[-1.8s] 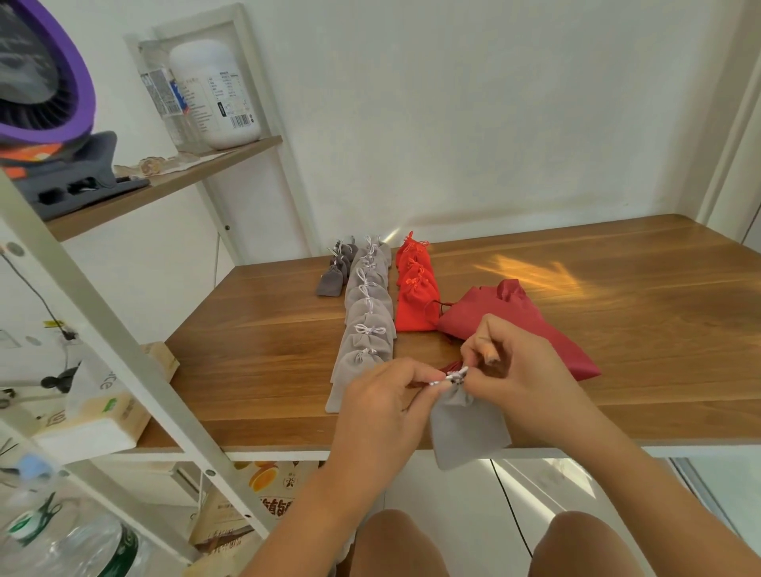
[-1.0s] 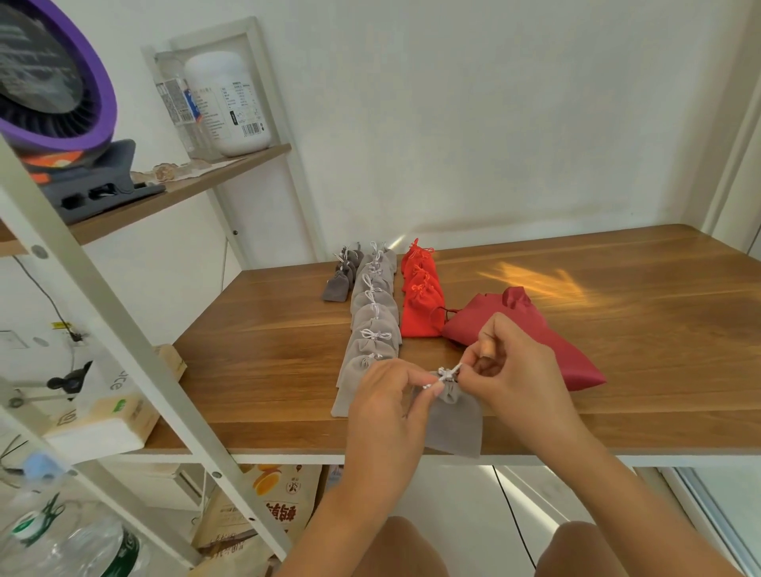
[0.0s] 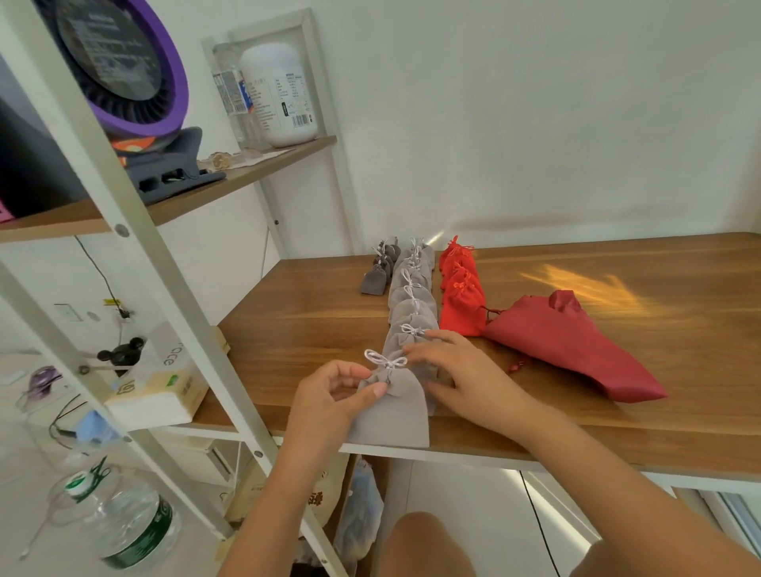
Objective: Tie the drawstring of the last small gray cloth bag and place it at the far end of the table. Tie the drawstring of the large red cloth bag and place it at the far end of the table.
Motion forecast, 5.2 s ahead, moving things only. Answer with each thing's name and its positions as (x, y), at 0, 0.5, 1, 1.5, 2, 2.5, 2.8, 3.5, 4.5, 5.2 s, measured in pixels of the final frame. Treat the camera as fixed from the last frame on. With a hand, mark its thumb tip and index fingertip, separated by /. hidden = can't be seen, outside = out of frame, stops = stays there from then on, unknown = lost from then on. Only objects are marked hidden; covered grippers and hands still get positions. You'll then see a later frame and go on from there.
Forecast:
small gray drawstring bag: (391, 408) (404, 388) (409, 379) (407, 385) stops
large red satin drawstring bag: (567, 341) (567, 341) (567, 341) (533, 324) (576, 352) (584, 436) (583, 444) (512, 379) (479, 409) (507, 393)
left hand: (384, 383)/(372, 375) (396, 362)/(391, 353) (393, 354)/(388, 355) (383, 347)/(379, 338) (551, 356)/(521, 362) (534, 419)/(536, 391) (540, 357)/(542, 373) (437, 249)/(459, 249) (377, 282)/(393, 289) (369, 276)/(386, 282)
right hand: (422, 383)/(402, 362) (418, 365)/(396, 338) (421, 361)/(400, 331) (520, 321)/(536, 288) (561, 423)/(549, 415) (585, 357)/(595, 320) (569, 355)/(586, 371) (590, 377)/(585, 369) (637, 329)/(618, 324) (666, 321)/(653, 313)

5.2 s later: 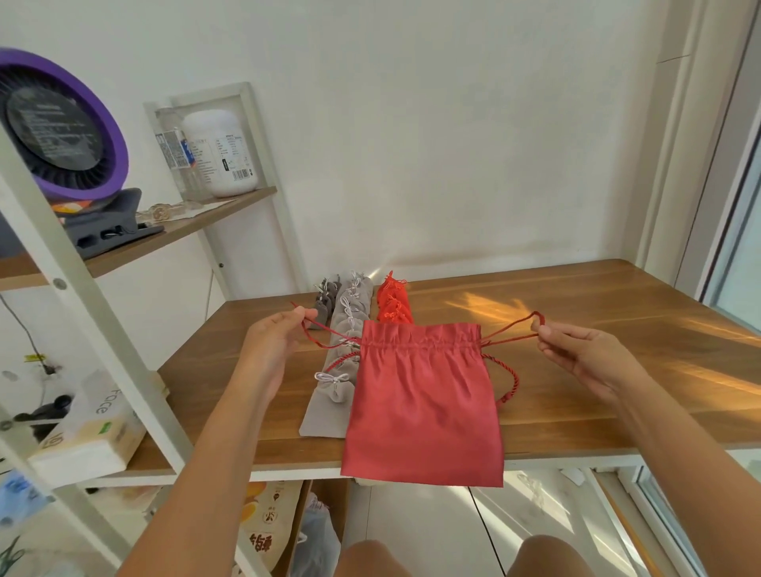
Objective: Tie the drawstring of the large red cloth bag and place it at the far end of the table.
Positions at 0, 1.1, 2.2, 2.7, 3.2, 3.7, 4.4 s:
large red satin drawstring bag: (423, 404) (454, 408) (478, 397) (486, 412) (470, 316) (476, 354) (476, 370)
left hand: (302, 311)/(317, 315) (302, 332)/(311, 334) (451, 325)/(436, 342) (469, 363)/(457, 379) (441, 309)/(447, 273) (438, 344)/(450, 343) (415, 370)/(416, 373)
right hand: (541, 333)/(534, 328) (618, 327)/(634, 328) (596, 332)/(622, 302) (520, 353)/(517, 387) (498, 265)/(490, 276) (507, 330)/(495, 346) (524, 359)/(522, 362)

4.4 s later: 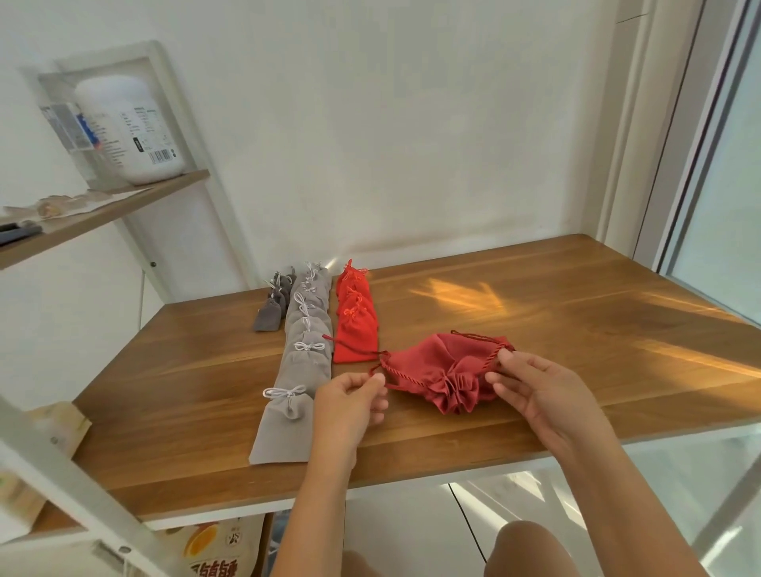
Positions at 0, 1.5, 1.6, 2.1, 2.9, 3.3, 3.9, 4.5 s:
large red satin drawstring bag: (446, 370) (442, 382) (441, 383) (441, 391) (418, 381) (415, 380) (417, 380) (423, 381)
left hand: (379, 374)/(380, 378) (391, 333)/(412, 354) (406, 337)/(426, 357) (418, 331)/(438, 360) (386, 354)/(392, 339) (395, 328)/(397, 321) (402, 323)/(406, 313) (402, 340)/(421, 344)
right hand: (496, 355)/(494, 357) (525, 322)/(502, 340) (477, 315)/(463, 312) (377, 297)/(391, 330) (422, 336)/(411, 339) (405, 334)/(390, 341) (401, 347)/(395, 340) (455, 318)/(459, 329)

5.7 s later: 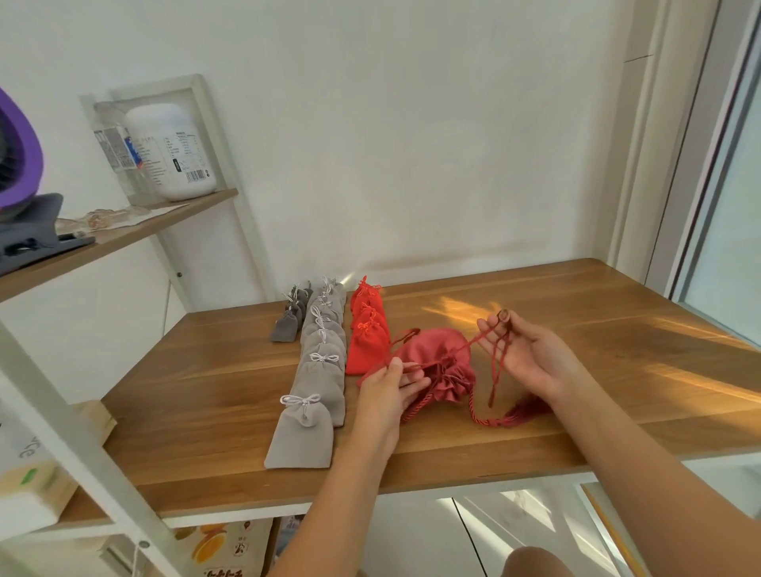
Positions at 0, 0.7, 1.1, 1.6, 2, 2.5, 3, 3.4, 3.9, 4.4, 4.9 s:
large red satin drawstring bag: (435, 362) (429, 360) (442, 370) (444, 373) (441, 377) (428, 383) (427, 374) (422, 370) (423, 369) (417, 386) (421, 412)
left hand: (399, 360)/(420, 366) (378, 342)/(397, 354) (409, 363)/(413, 394) (398, 336)/(413, 351) (415, 325)/(432, 347) (386, 377)/(397, 361) (410, 414)/(403, 404) (395, 352)/(403, 375) (400, 347)/(421, 361) (394, 355)/(410, 368) (404, 368)/(422, 377)
right hand: (504, 316)/(498, 316) (486, 314)/(485, 322) (512, 332)/(518, 340) (493, 314)/(484, 328) (460, 275)/(457, 297) (472, 371)/(465, 368) (465, 392)/(453, 391) (442, 359)/(454, 383) (439, 346)/(440, 373) (432, 360)/(413, 382) (432, 369)/(416, 384)

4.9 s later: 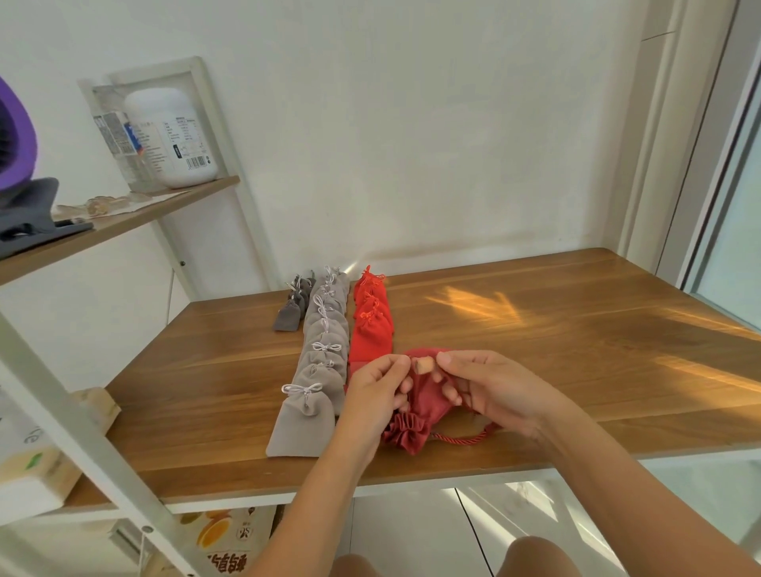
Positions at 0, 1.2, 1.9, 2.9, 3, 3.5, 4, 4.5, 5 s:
large red satin drawstring bag: (423, 402) (445, 410) (440, 408) (415, 402) (415, 402) (419, 393) (424, 377) (432, 372) (440, 360)
left hand: (407, 358)/(425, 368) (445, 394)/(453, 402) (423, 372)/(433, 394) (418, 374)/(435, 391) (416, 372)/(431, 390) (424, 395)/(436, 391) (419, 381)/(426, 371) (432, 378)/(437, 366) (379, 376)/(382, 368)
right hand: (435, 360)/(419, 374) (400, 360)/(417, 381) (437, 388)/(431, 370) (411, 400)/(427, 371) (416, 409)/(425, 383) (427, 399)/(427, 413) (439, 343)/(429, 400) (433, 373)/(432, 372) (468, 365)/(468, 370)

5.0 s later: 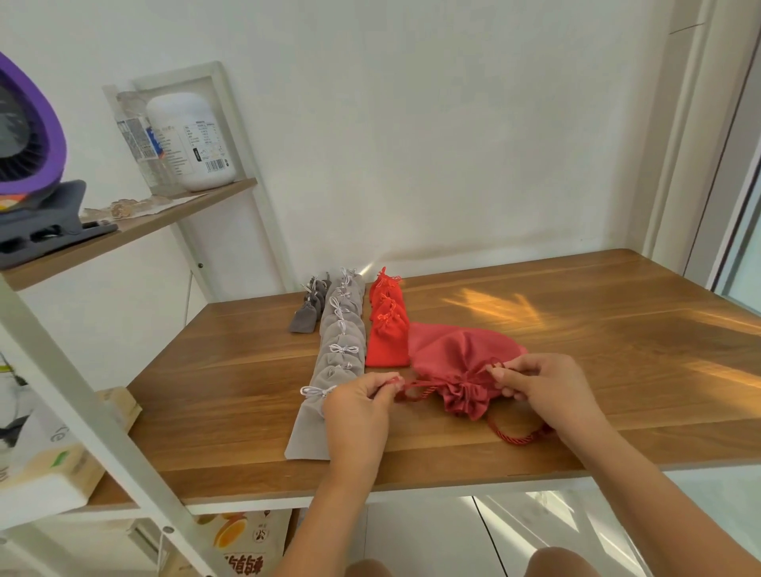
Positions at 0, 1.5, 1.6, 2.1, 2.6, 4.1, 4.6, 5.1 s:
large red satin drawstring bag: (461, 363) (475, 357) (475, 355) (473, 355) (477, 361) (494, 359) (483, 358) (486, 378)
left hand: (398, 379)/(402, 370) (426, 360)/(436, 371) (431, 358)/(441, 368) (431, 357)/(442, 368) (419, 357)/(432, 372) (473, 412)/(460, 379) (465, 381)/(454, 385) (475, 426)/(463, 425)
right hand: (490, 368)/(490, 373) (512, 398)/(500, 370) (521, 412)/(498, 373) (500, 377)/(492, 329) (512, 363)/(499, 362) (481, 426)/(489, 409) (492, 388)/(510, 391) (493, 390)/(534, 405)

